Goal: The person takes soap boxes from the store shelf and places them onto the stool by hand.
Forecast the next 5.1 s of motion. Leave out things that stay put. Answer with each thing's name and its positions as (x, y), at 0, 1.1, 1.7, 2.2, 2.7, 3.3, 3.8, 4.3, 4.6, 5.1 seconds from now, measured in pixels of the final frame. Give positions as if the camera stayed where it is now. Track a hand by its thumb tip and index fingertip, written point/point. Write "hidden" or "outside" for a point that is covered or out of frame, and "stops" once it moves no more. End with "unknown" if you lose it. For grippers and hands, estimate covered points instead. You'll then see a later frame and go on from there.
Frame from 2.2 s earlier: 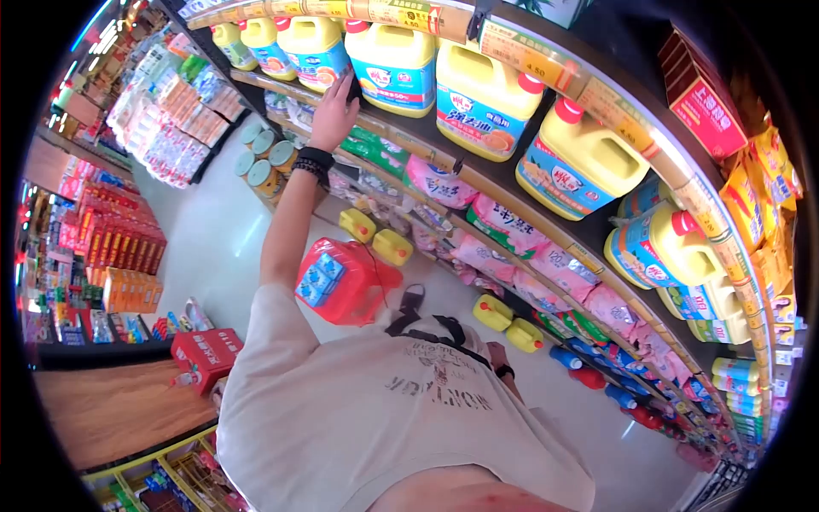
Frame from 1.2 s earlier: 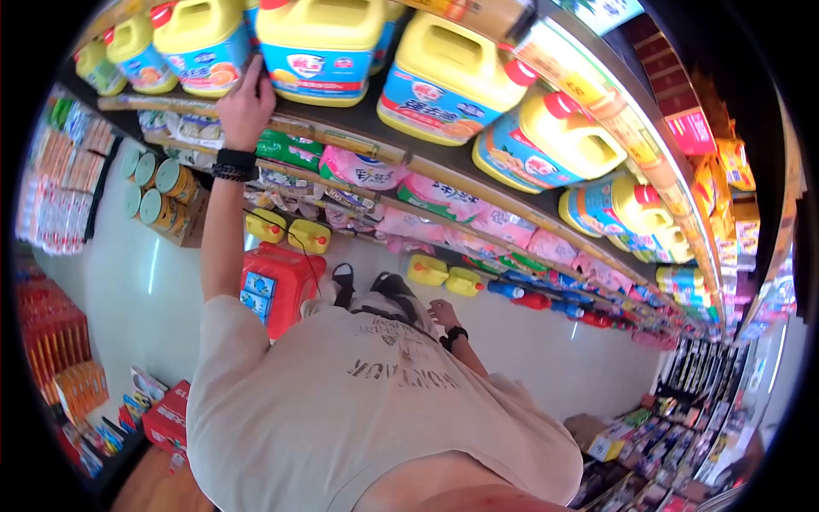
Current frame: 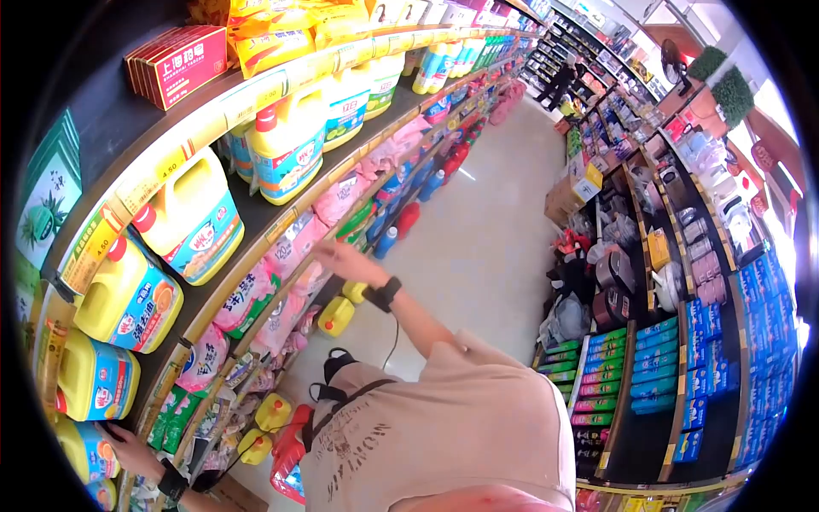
teal and white soap box: (45, 211) (45, 211) (45, 211) (53, 190) (55, 174) (56, 160) (62, 159) (247, 346) (279, 416) (297, 433)
left hand: (109, 425)/(96, 419) (106, 424)/(93, 419) (120, 415)/(110, 408) unknown
right hand: (319, 260)/(315, 253) (261, 217)/(249, 216) (156, 186)/(141, 172) (56, 208)/(52, 150) (46, 228)/(48, 163) (56, 190)/(50, 144) (69, 185)/(64, 139) (252, 335)/(225, 315) (263, 404)/(248, 401) (281, 422)/(275, 422)

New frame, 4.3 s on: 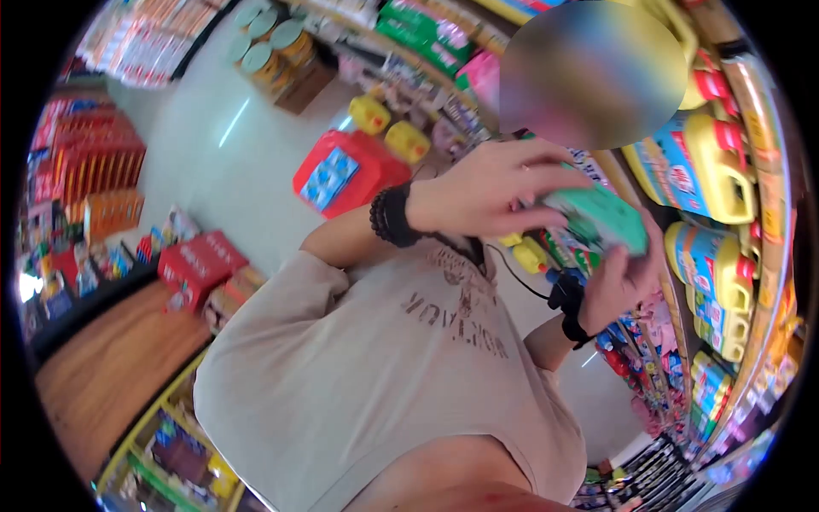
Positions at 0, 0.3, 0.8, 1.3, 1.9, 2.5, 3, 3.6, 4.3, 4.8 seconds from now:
teal and white soap box: (595, 219) (468, 202) (434, 210) (398, 174) (382, 171) (396, 196) (376, 185) (348, 163) stops
left hand: (555, 218)/(585, 186) (458, 214)/(455, 177) (421, 233)/(416, 184) (371, 180)/(361, 151) (381, 192)/(348, 145) (414, 214)/(379, 162) (383, 203)/(353, 163) (338, 169)/(312, 147) stops
right hand: (615, 240)/(643, 218) (498, 193)/(500, 173) (459, 199)/(456, 188) (404, 188)/(406, 165) (384, 180)/(385, 163) (421, 192)/(409, 172) (390, 184)/(381, 170) (350, 163)/(348, 152) (341, 164)/(339, 155) (340, 163)/(342, 153)

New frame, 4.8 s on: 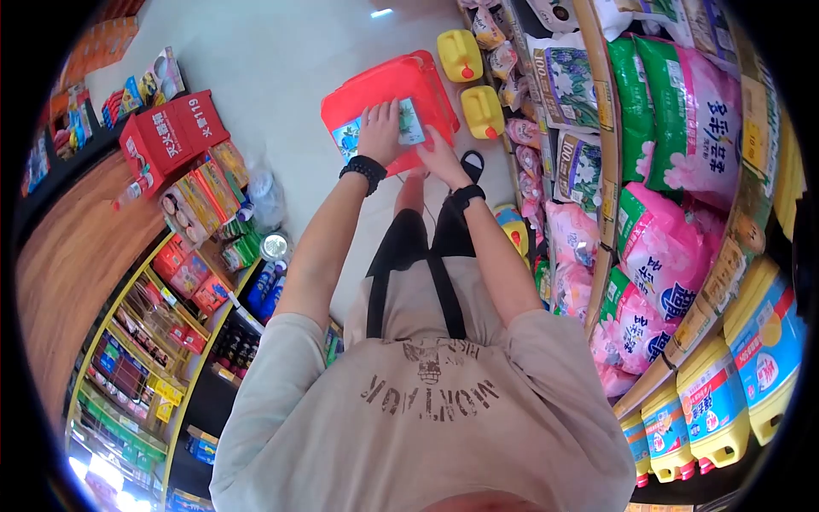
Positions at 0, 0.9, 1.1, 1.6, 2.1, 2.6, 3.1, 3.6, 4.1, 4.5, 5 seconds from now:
left hand: (407, 142)/(396, 99) (451, 199)/(461, 170) (598, 275)/(635, 259) unknown
right hand: (418, 144)/(425, 126) (516, 233)/(518, 223) (531, 242)/(534, 230) (557, 268)/(556, 260) (545, 268)/(550, 255) (542, 251)/(545, 242) (546, 270)/(547, 269) (618, 496)/(633, 489) outside unknown

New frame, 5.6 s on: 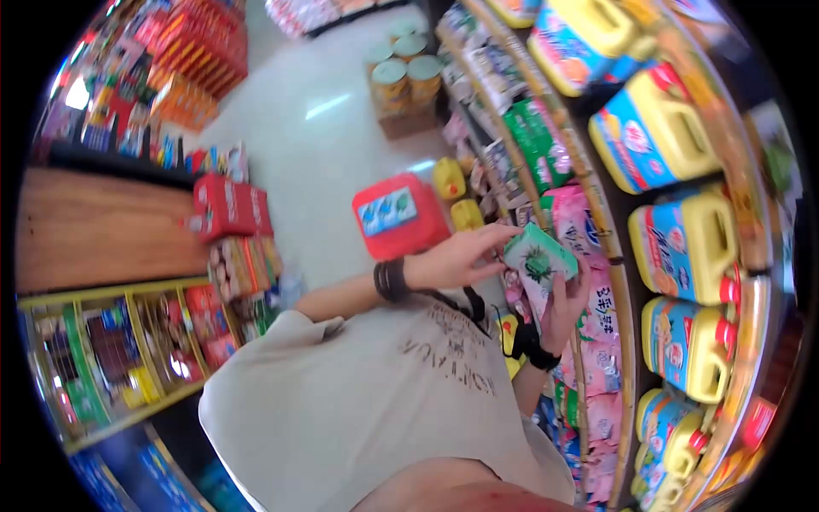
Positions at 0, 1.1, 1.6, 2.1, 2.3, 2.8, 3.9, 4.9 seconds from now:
teal and white soap box: (540, 260) (384, 224) (388, 222) (385, 205) stops
left hand: (500, 271)/(520, 232) (372, 247)/(370, 212) (382, 231)/(380, 198) (387, 218)/(381, 190) (389, 217)/(384, 190) (389, 218)/(385, 189) (309, 181)/(307, 156) (274, 208)/(262, 186)
right hand: (557, 273)/(576, 254) (385, 213)/(392, 200) (387, 209)/(388, 199) (386, 222)/(393, 207) (385, 231)/(393, 215) (398, 224)/(404, 220) (471, 267)/(472, 268) (462, 258)/(466, 258)

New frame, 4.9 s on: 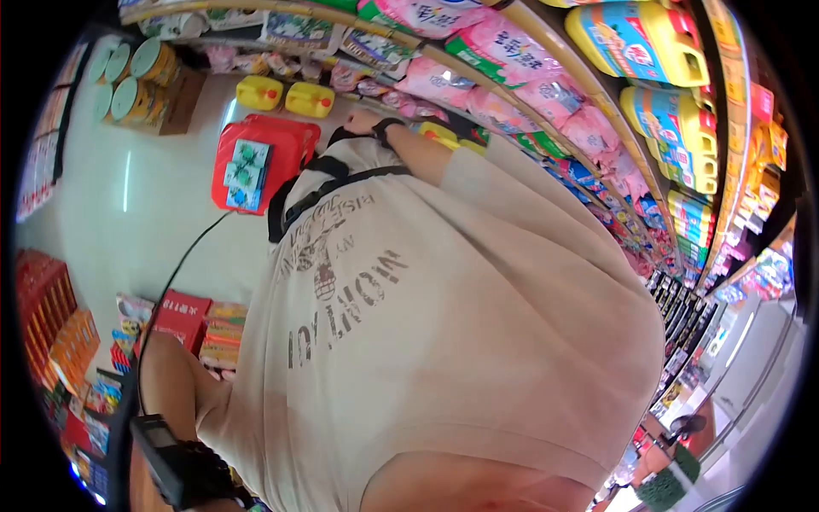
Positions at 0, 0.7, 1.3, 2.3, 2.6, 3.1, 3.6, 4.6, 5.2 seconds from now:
left hand: (177, 397)/(144, 420) (214, 458)/(194, 494) (214, 455)/(196, 489) (213, 256)/(209, 249) (226, 382)/(224, 365) (233, 221)/(218, 206) (262, 181)/(226, 166) (293, 152)/(286, 132) unknown
right hand: (344, 130)/(346, 125) (332, 133)/(336, 129) (331, 135)/(334, 130) (345, 127)/(346, 130) (358, 127)/(359, 125) (346, 132)/(348, 130) (382, 141)/(383, 142) (347, 70)/(345, 65) unknown

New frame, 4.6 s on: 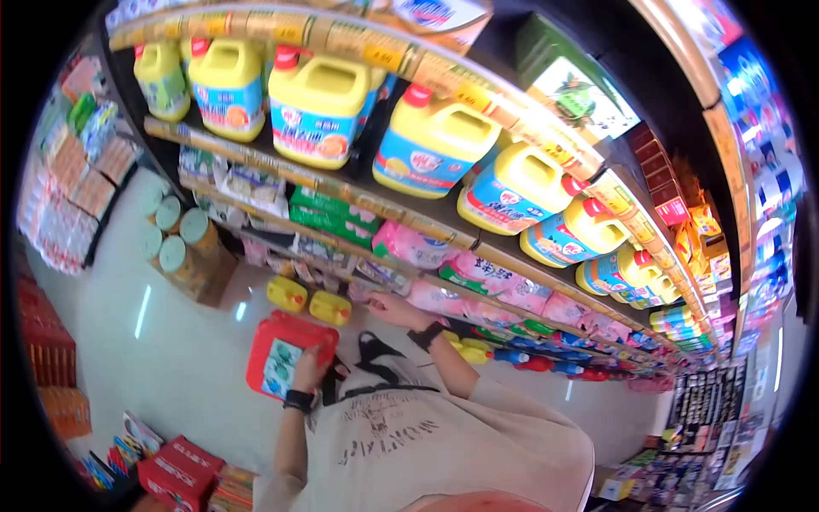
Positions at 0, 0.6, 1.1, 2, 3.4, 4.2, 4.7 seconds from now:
teal and white soap box: hidden (625, 114) (625, 114) (648, 123) (324, 369) (285, 397) (275, 387)
left hand: (329, 363)/(323, 346) (498, 278)/(520, 241) (627, 172)/(667, 148) (639, 137)/(634, 120) (351, 392)/(294, 365) (305, 402)/(269, 398) (287, 397)/(260, 387)
right hand: (371, 308)/(369, 302) (594, 195)/(612, 164) (641, 176)/(665, 165) (662, 157)/(664, 145) (337, 365)/(328, 355) (299, 400)/(289, 393) (305, 393)/(300, 389)

